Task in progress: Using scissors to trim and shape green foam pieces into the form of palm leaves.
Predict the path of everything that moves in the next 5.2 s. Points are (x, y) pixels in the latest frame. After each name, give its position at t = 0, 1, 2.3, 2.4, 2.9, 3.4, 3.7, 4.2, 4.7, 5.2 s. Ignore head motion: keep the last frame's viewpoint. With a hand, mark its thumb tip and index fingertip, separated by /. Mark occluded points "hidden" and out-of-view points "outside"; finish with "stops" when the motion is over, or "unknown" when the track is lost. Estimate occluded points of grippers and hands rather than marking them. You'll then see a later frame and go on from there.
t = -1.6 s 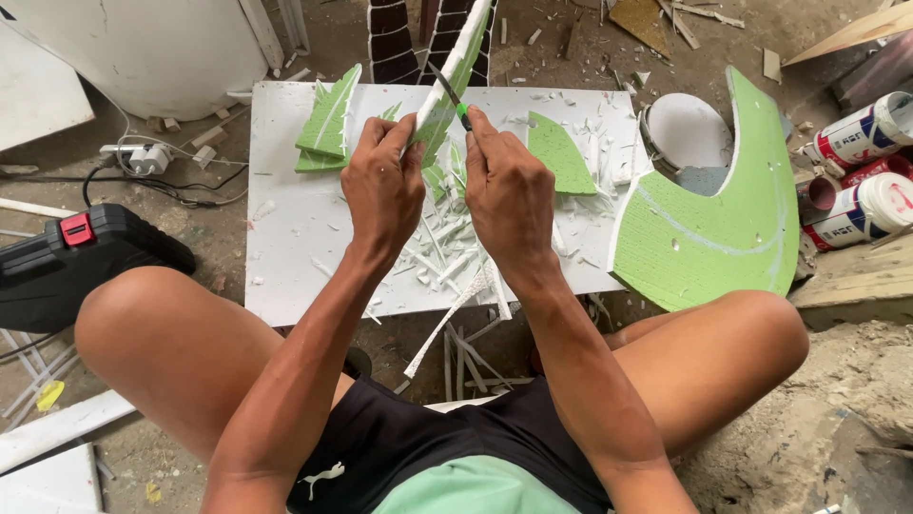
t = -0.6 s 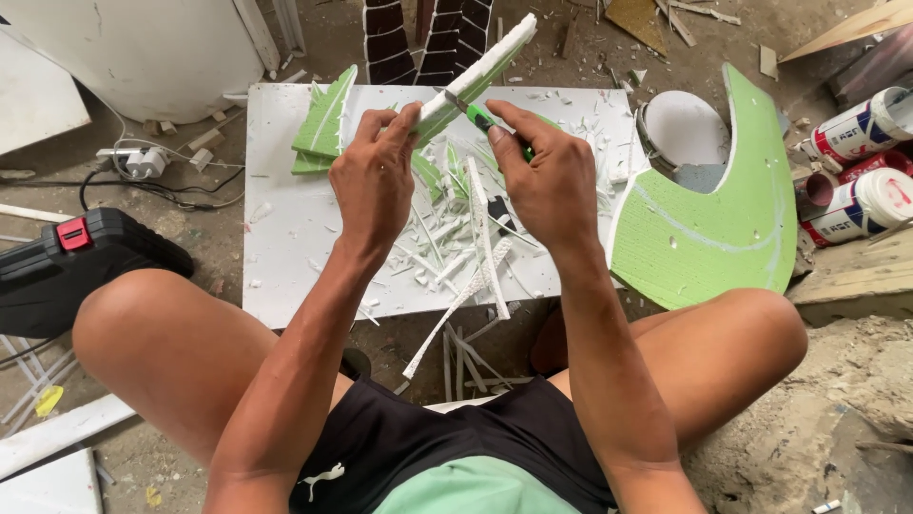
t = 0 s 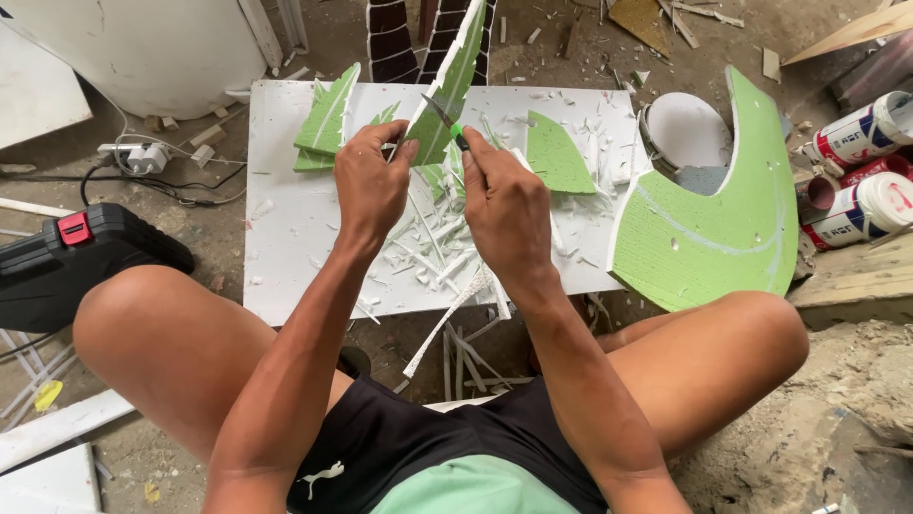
green foam palm leaf: (449, 86) (469, 91) (461, 88) (464, 89) (433, 92) (450, 92) (462, 95) (481, 120) (470, 109) (451, 85)
green utility knife: (458, 134) (450, 138) (444, 146) (441, 148) (495, 112) (443, 146) (440, 154) (446, 163) (439, 156) (519, 123)
left hand: (409, 144)/(406, 126) (419, 143)/(416, 129) (411, 138)/(412, 126) (408, 138)/(412, 126) (396, 148)/(397, 111) (402, 148)/(401, 126) (403, 143)/(405, 131) (411, 143)/(418, 140) (411, 141)/(416, 134) (405, 144)/(403, 136)
right hand: (468, 152)/(465, 129) (461, 153)/(453, 135) (459, 175)/(448, 146) (458, 176)/(447, 149) (504, 141)/(513, 105) (449, 165)/(447, 141) (451, 171)/(446, 150) (459, 181)/(446, 167) (455, 186)/(444, 156) (501, 134)/(513, 112)

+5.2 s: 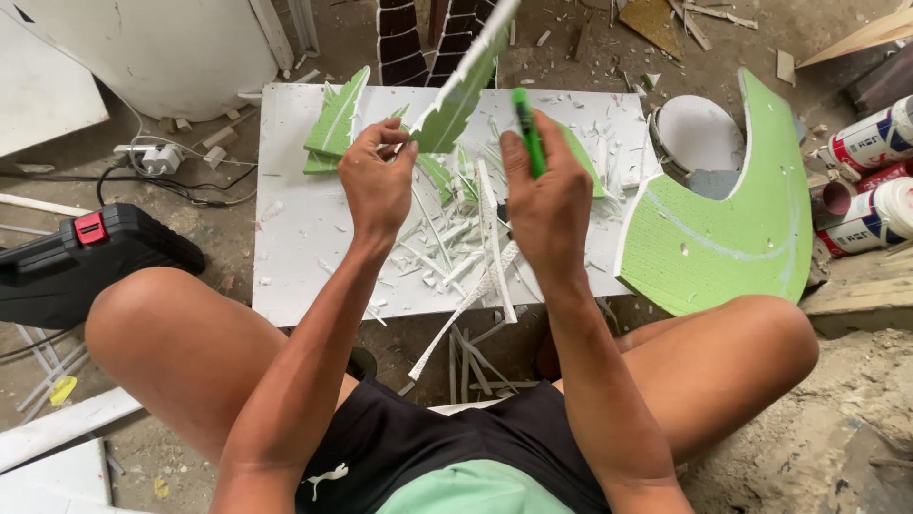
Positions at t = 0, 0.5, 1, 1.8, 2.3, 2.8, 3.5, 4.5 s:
green foam palm leaf: (459, 89) (497, 101) (493, 115) (505, 111) (449, 153) (431, 177) (459, 146) (464, 120)
green utility knife: (526, 126) (543, 140) (543, 144) (561, 146) (504, 169) (485, 182) (515, 167) (482, 166)
left hand: (413, 148)/(412, 139) (469, 169)/(463, 149) (464, 167)/(466, 175) (450, 168)/(448, 135) (433, 116)/(449, 133) (381, 88)/(389, 78) (428, 139)/(445, 133) (440, 168)/(442, 148)
right hand: (508, 137)/(521, 114) (516, 151)/(525, 151) (513, 161)/(523, 159) (527, 158)/(540, 159) (475, 192)/(489, 189) (462, 209)/(476, 204) (486, 190)/(498, 189) (493, 183)/(487, 165)

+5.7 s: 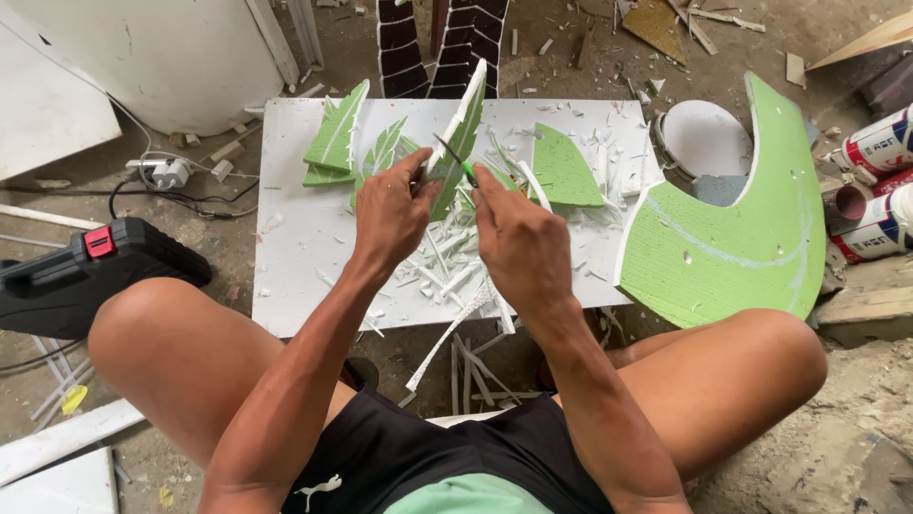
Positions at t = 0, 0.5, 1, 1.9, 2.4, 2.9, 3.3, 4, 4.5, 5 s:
green foam palm leaf: (459, 140) (455, 134) (446, 171) (450, 183) (465, 137) (463, 136) (459, 136) (449, 181) (482, 159) (502, 150)
green utility knife: (469, 173) (458, 190) (520, 195) (496, 211) (480, 176) (465, 177) (465, 189) (501, 205) (529, 196) (548, 194)
left hand: (434, 185)/(429, 151) (428, 179)/(420, 142) (440, 192)/(433, 166) (428, 167)/(441, 143) (448, 190)/(445, 168) (443, 188)/(441, 166) (442, 188)/(439, 165) (439, 170)/(446, 165) (465, 226)/(467, 234) (491, 216)/(483, 195)
right hand: (479, 194)/(475, 171) (469, 211)/(464, 187) (505, 201)/(513, 197) (478, 228)/(490, 217) (487, 190)/(486, 175) (473, 194)/(472, 181) (473, 203)/(473, 189) (472, 220)/(491, 214) (503, 209)/(518, 207) (519, 200)/(531, 205)

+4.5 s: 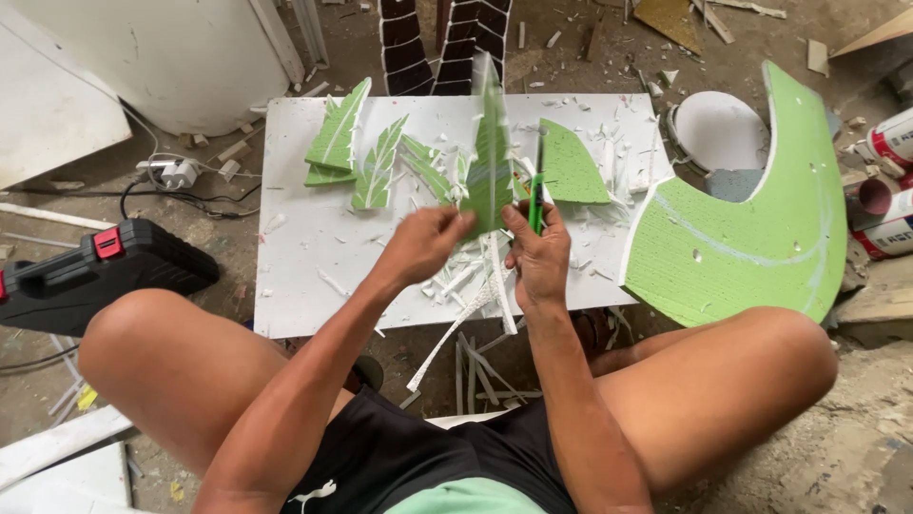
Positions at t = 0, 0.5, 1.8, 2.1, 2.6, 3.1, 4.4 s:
green foam palm leaf: (488, 157) (508, 148) (506, 134) (510, 140) (513, 144) (510, 138) (480, 115)
green utility knife: (536, 194) (555, 193) (478, 191) (476, 199) (475, 208) (475, 210) (481, 175)
left hand: (471, 225)/(473, 233) (496, 215)/(489, 194) (450, 189)/(444, 179) (452, 190)/(441, 183) (453, 189)/(444, 183) (454, 185)/(442, 180) (449, 178)/(436, 156)
right hand: (509, 207)/(525, 206) (526, 199)/(538, 203) (490, 211)/(485, 188) (489, 214)/(481, 196) (488, 226)/(483, 207) (488, 227)/(480, 208) (487, 190)/(487, 168)

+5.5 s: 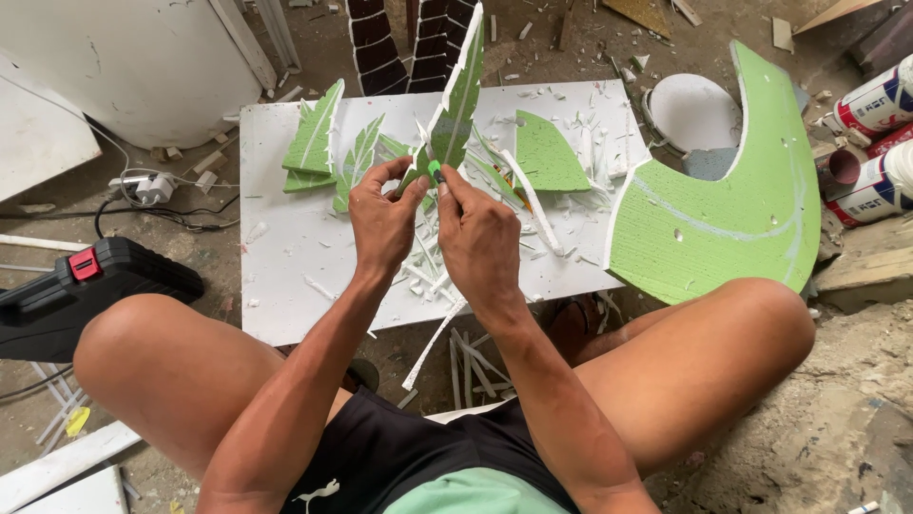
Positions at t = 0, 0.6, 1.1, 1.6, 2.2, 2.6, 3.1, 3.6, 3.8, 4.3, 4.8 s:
green foam palm leaf: (454, 107) (444, 114) (439, 112) (434, 149) (430, 147) (431, 148) (427, 141) (425, 133) (422, 146) (421, 187) (431, 193)
green utility knife: (435, 170) (438, 189) (519, 149) (482, 181) (444, 138) (443, 152) (438, 167) (439, 173) (496, 147) (474, 196) (482, 203)
left hand: (424, 178)/(411, 158) (420, 171)/(395, 148) (420, 177)/(412, 161) (432, 171)/(422, 152) (431, 173)/(419, 149) (428, 173)/(419, 149) (422, 169)/(412, 146) (423, 164)/(412, 140) (416, 168)/(406, 146) (372, 141)/(394, 160) (433, 179)/(428, 166)
right hand: (442, 187)/(441, 169) (451, 205)/(445, 184) (493, 162)/(510, 155) (470, 186)/(477, 186) (451, 154)/(449, 134) (452, 167)/(450, 151) (447, 184)/(446, 167) (449, 189)/(450, 172) (494, 170)/(497, 154) (451, 212)/(474, 191) (462, 218)/(483, 199)

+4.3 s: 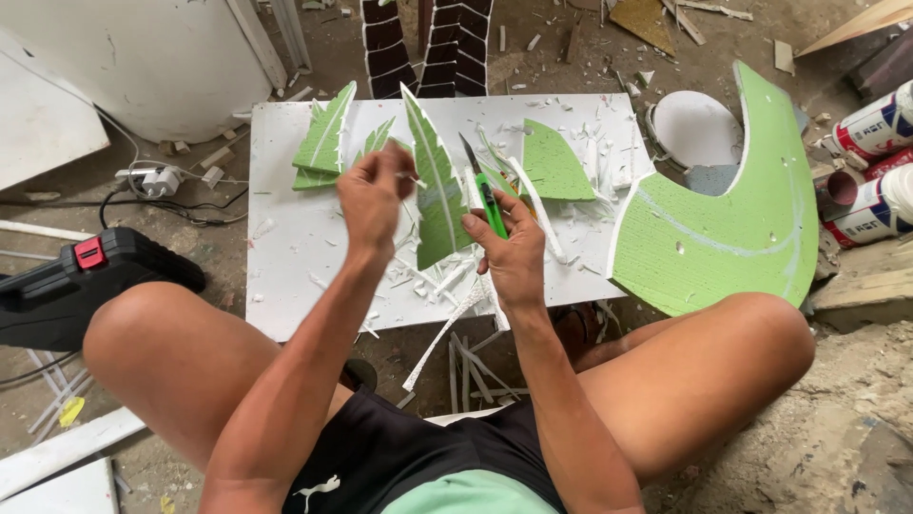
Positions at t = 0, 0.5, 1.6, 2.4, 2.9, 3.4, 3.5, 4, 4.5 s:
green foam palm leaf: (437, 188) (446, 195) (428, 194) (445, 223) (446, 224) (455, 226) (456, 226) (456, 223) (449, 212)
green utility knife: (488, 200) (495, 206) (465, 169) (493, 218) (465, 206) (470, 229) (471, 229) (472, 239) (470, 208)
left hand: (392, 142)/(411, 162) (449, 181)/(444, 169) (427, 178)/(422, 157) (442, 215)/(438, 199) (441, 212)/(437, 196) (450, 215)/(447, 200) (451, 217)/(447, 200) (451, 214)/(447, 199) (442, 205)/(436, 186)
right hand: (465, 214)/(488, 194) (476, 220)/(496, 204) (462, 183)/(463, 157) (493, 230)/(496, 212) (470, 220)/(469, 201) (478, 246)/(479, 228) (480, 248)/(480, 229) (481, 257)/(481, 241) (472, 231)/(470, 203)

